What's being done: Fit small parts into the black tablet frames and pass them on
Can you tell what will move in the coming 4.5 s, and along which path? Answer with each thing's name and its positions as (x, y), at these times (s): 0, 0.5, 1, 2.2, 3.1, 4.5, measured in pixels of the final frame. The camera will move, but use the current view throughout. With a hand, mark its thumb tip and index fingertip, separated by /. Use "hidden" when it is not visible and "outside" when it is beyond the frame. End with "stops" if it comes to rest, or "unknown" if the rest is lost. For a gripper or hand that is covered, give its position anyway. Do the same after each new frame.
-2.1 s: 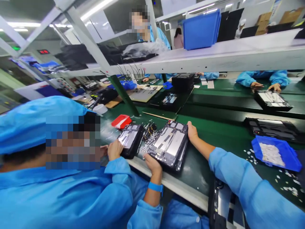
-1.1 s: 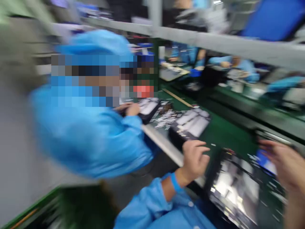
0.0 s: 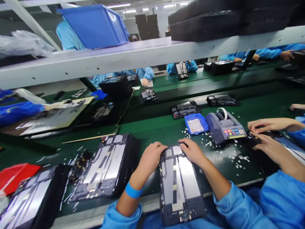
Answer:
left hand: (160, 151)/(167, 148) (156, 153)/(162, 155) (161, 156)/(163, 155) (160, 155)/(158, 157) (160, 156)/(159, 158) (154, 155)/(161, 150)
right hand: (182, 145)/(177, 142) (167, 148)/(161, 147) (165, 153)/(163, 154) (177, 145)/(176, 147) (192, 132)/(191, 134) (168, 158)/(163, 157)

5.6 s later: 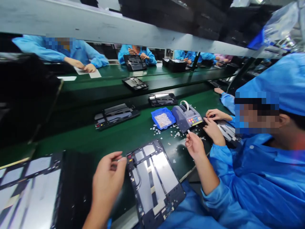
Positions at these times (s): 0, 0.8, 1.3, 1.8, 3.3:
black tablet frame with silver panels: (153, 180) (159, 184) stops
right hand: (189, 129)/(190, 134) (142, 153)/(135, 153) (143, 154)/(137, 154) (144, 154)/(138, 154) (147, 148)/(141, 147)

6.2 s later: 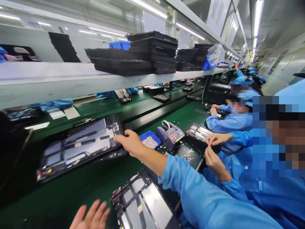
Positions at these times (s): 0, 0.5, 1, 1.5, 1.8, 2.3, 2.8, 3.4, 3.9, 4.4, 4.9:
black tablet frame with silver panels: hidden hidden (131, 223) (147, 228) (153, 224) (153, 226) outside outside (156, 227) outside (153, 227)

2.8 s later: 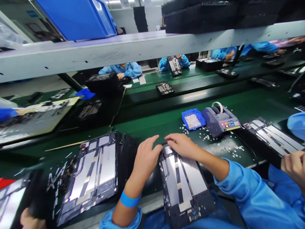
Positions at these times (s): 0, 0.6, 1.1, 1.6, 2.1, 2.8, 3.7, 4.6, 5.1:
left hand: (158, 148)/(161, 149) (160, 153)/(163, 154) (161, 156)/(159, 150) (162, 151)/(164, 150) (149, 158)/(152, 154) (160, 152)/(162, 156) (162, 155)/(163, 156) (153, 156)/(157, 153) (154, 155)/(158, 152)
right hand: (169, 142)/(163, 140) (163, 150)/(160, 150) (165, 150)/(162, 152) (165, 149)/(162, 150) (166, 151)/(163, 151) (194, 121)/(195, 122) (170, 146)/(169, 150) (162, 146)/(166, 150) (162, 147)/(167, 150)

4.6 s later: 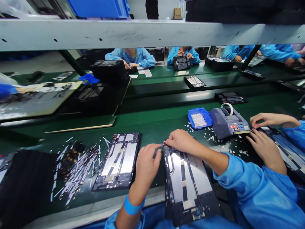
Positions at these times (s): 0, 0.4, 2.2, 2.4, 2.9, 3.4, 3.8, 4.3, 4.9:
black tablet frame with silver panels: (189, 181) (189, 180) (187, 170) (187, 171) (194, 182) stops
left hand: (159, 150)/(162, 147) (160, 149)/(163, 147) (171, 140)/(166, 142) (170, 141)/(165, 141) (183, 142)/(184, 138) (165, 149)/(165, 152) (165, 155)/(169, 156) (166, 146)/(166, 149) (169, 143)/(168, 146)
right hand: (167, 141)/(171, 146) (167, 143)/(172, 146) (231, 134)/(231, 138) (234, 127)/(230, 134) (203, 140)/(199, 142) (186, 140)/(180, 139) (175, 145)/(169, 142) (178, 145)/(172, 143) (176, 146)/(172, 144)

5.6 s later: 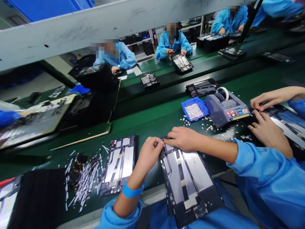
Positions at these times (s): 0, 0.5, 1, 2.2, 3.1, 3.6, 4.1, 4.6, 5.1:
black tablet frame with silver panels: (190, 179) (190, 179) (188, 179) (101, 178) (102, 174) stops
black tablet frame with silver panels: hidden hidden hidden (184, 174) (180, 170) (180, 162) (185, 172) stops
left hand: (161, 142)/(162, 146) (162, 143)/(160, 141) (163, 143)/(161, 143) (105, 217)/(117, 202) (154, 145)/(165, 138) (158, 146)/(163, 145) (159, 150)/(161, 148) (159, 149)/(162, 150) (160, 150)/(162, 153)
right hand: (171, 143)/(167, 143) (171, 143)/(168, 143) (171, 143)/(168, 142) (119, 160)/(123, 153) (178, 132)/(175, 129) (163, 139)/(161, 139) (163, 145)/(159, 147) (163, 149)/(163, 149) (165, 148)/(163, 149)

